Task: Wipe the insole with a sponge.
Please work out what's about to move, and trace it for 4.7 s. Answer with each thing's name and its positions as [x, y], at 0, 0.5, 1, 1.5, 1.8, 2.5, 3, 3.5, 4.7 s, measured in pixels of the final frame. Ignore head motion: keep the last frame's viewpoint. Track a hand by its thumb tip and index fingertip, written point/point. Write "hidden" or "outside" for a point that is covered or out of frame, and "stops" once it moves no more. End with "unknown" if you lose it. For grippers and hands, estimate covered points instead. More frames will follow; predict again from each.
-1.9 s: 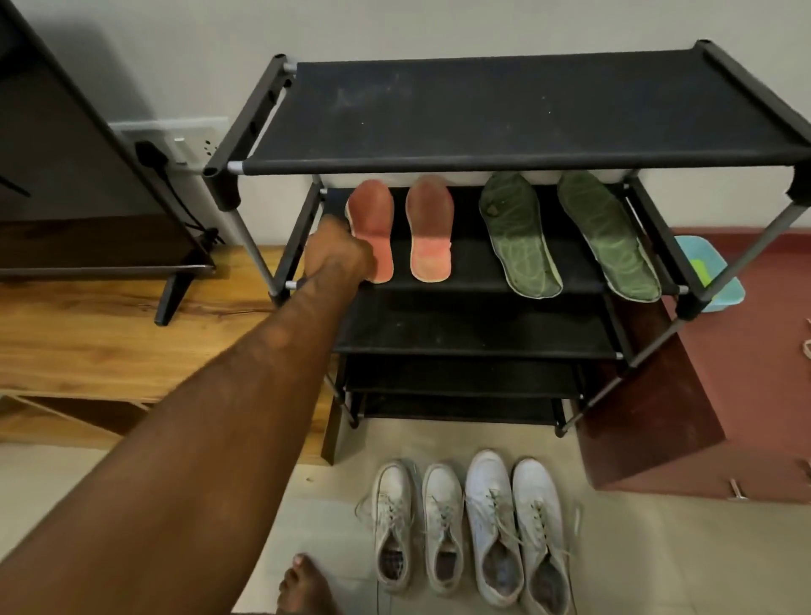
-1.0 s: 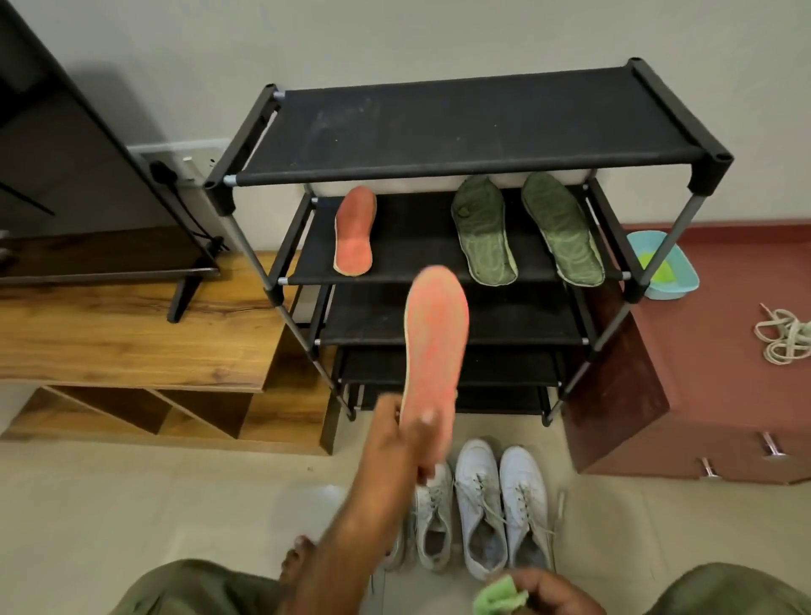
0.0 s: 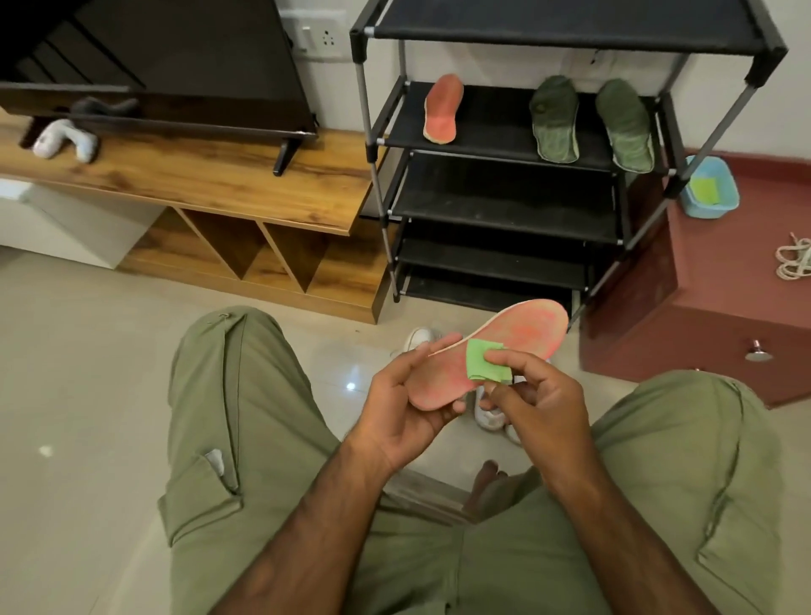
orange insole: [488, 353] [481, 371] [489, 368] [482, 365] [484, 369] [489, 369] [484, 368] [485, 356] [466, 345]
small green sponge: [487, 361] [450, 374] [444, 368] [451, 359] [455, 363] [436, 372] [415, 393] [424, 377] [416, 397]
left hand: [436, 347]/[465, 344] [430, 365]/[466, 364] [435, 359]/[471, 365] [424, 354]/[462, 367] [427, 356]/[464, 371] [424, 355]/[467, 375] [417, 357]/[461, 375] [425, 358]/[459, 370] [406, 352]/[437, 352]
right hand: [491, 386]/[487, 356] [461, 387]/[457, 380] [455, 382]/[442, 372] [470, 381]/[451, 365] [474, 389]/[454, 371] [454, 393]/[431, 375] [427, 405]/[406, 395] [441, 391]/[418, 380] [437, 412]/[415, 404]

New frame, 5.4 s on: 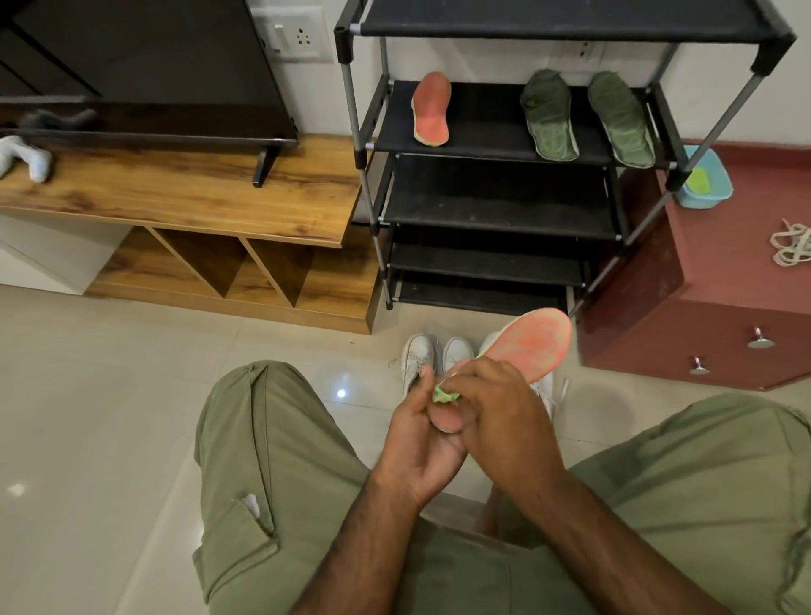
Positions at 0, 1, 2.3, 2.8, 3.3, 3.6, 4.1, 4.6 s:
orange insole: [501, 360] [476, 366] [451, 405] stops
small green sponge: [444, 394] [442, 403] [457, 387] [460, 384] [456, 391] [438, 402] [447, 406] [469, 374]
left hand: [431, 374]/[475, 379] [396, 355]/[454, 369] [428, 389]/[478, 374] [427, 387]/[476, 367] [429, 390]/[477, 371] [427, 389]/[474, 370] [427, 390]/[475, 367] [427, 391]/[484, 366]
right hand: [455, 397]/[437, 394] [448, 418]/[439, 393] [487, 406]/[459, 393] [486, 403]/[461, 392] [487, 409]/[461, 394] [465, 419]/[441, 407] [472, 422]/[445, 413] [488, 371]/[471, 365]

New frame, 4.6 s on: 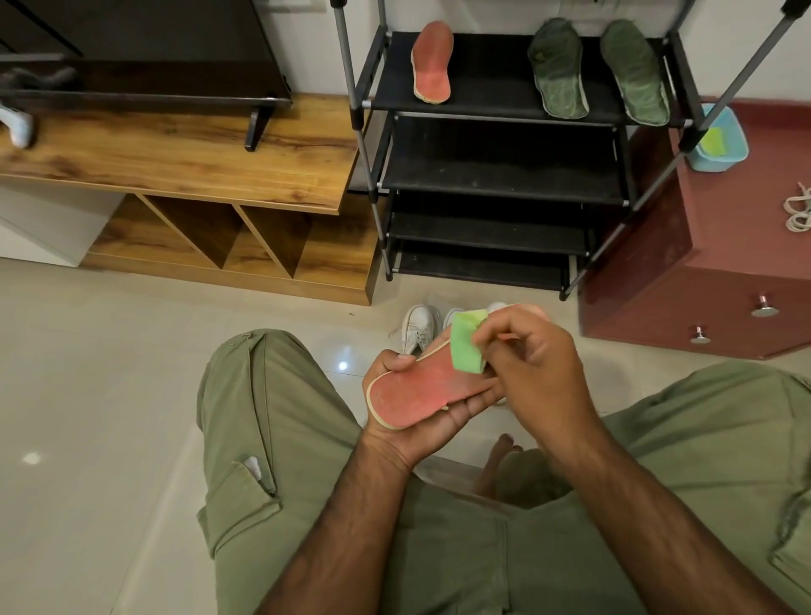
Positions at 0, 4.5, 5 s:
orange insole: [450, 369] hidden [486, 343]
small green sponge: [469, 340] hidden [486, 337]

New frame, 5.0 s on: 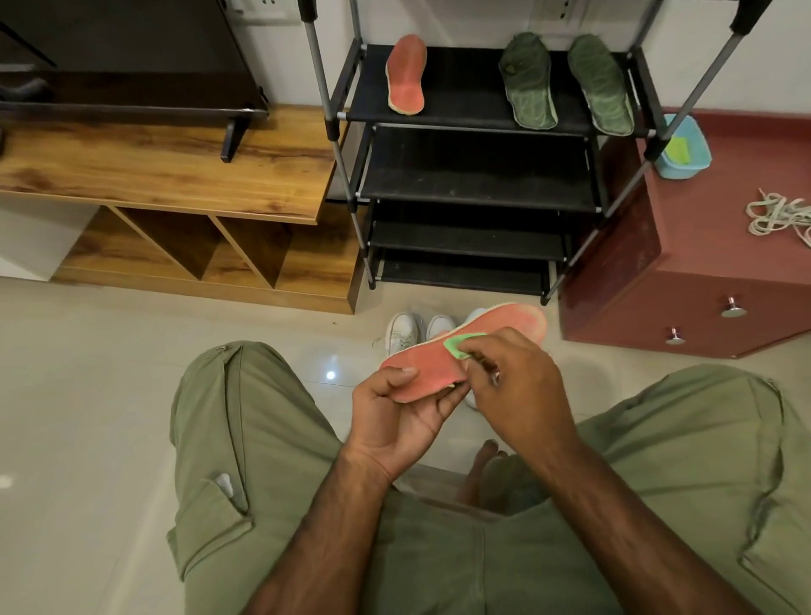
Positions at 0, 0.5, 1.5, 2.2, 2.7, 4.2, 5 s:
orange insole: [461, 351] [456, 341] [456, 341] [457, 341] [447, 339] [431, 352] [429, 349]
small green sponge: [460, 345] [437, 362] [473, 349] [458, 343] [436, 367] [455, 329] [440, 340]
left hand: [421, 373]/[445, 351] [420, 376]/[446, 345] [408, 362]/[422, 339] [419, 350]/[458, 340] [429, 347]/[445, 348] [430, 351]/[443, 340] [422, 346]/[440, 341]
right hand: [468, 361]/[459, 346] [442, 365]/[438, 354] [477, 357]/[478, 342] [460, 353]/[458, 340] [440, 380]/[435, 365] [456, 325]/[459, 330] [440, 338]/[442, 344]

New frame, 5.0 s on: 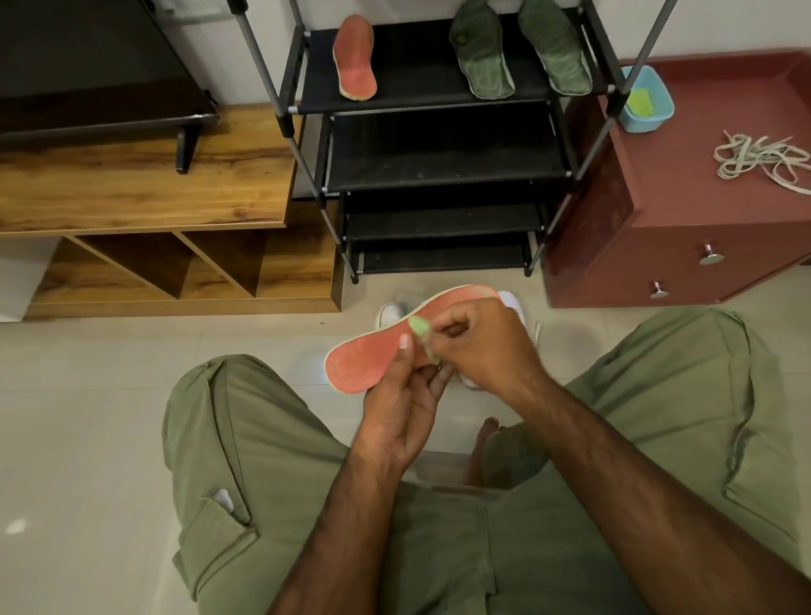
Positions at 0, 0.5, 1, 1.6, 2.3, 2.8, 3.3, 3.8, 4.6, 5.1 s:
orange insole: [413, 339] [414, 332] [409, 333] [410, 336] [413, 338] [411, 338] [406, 338] [396, 343] [392, 346] [386, 348]
small green sponge: [421, 328] [423, 356] [442, 339] [424, 351] [432, 346] [442, 347] [462, 321] [425, 362] [439, 353] [441, 353]
left hand: [405, 336]/[424, 328] [399, 332]/[435, 333] [395, 333]/[424, 330] [398, 338]/[427, 338] [400, 341]/[428, 338] [396, 338]/[418, 333] [389, 338]/[407, 331] [405, 339]/[421, 340] [402, 339]/[425, 338] [396, 340]/[415, 335]
right hand: [421, 327]/[424, 333] [429, 375]/[419, 365] [451, 359]/[441, 348] [433, 370]/[419, 360] [443, 363]/[428, 349] [447, 361]/[435, 347] [486, 341]/[471, 310] [429, 371]/[429, 359] [452, 369]/[441, 358] [455, 367]/[445, 354]

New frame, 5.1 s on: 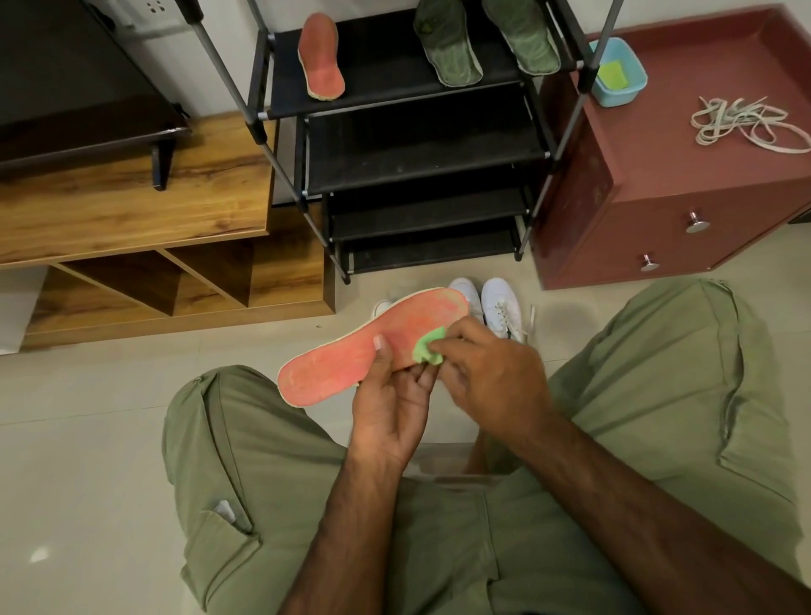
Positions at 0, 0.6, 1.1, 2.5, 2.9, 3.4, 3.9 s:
small green sponge: [428, 346] [415, 355] [424, 325] [428, 346] [453, 323] [454, 328] [464, 319]
left hand: [383, 337]/[404, 330] [394, 341]/[417, 343] [396, 341]/[416, 332] [389, 341]/[414, 339] [392, 342]/[401, 335] [422, 349]/[424, 339] [425, 347]/[424, 339]
right hand: [444, 359]/[433, 347] [427, 371]/[416, 363] [434, 337]/[425, 328] [435, 349]/[434, 341] [463, 338]/[457, 332] [458, 342]/[452, 332] [487, 331]/[471, 313]

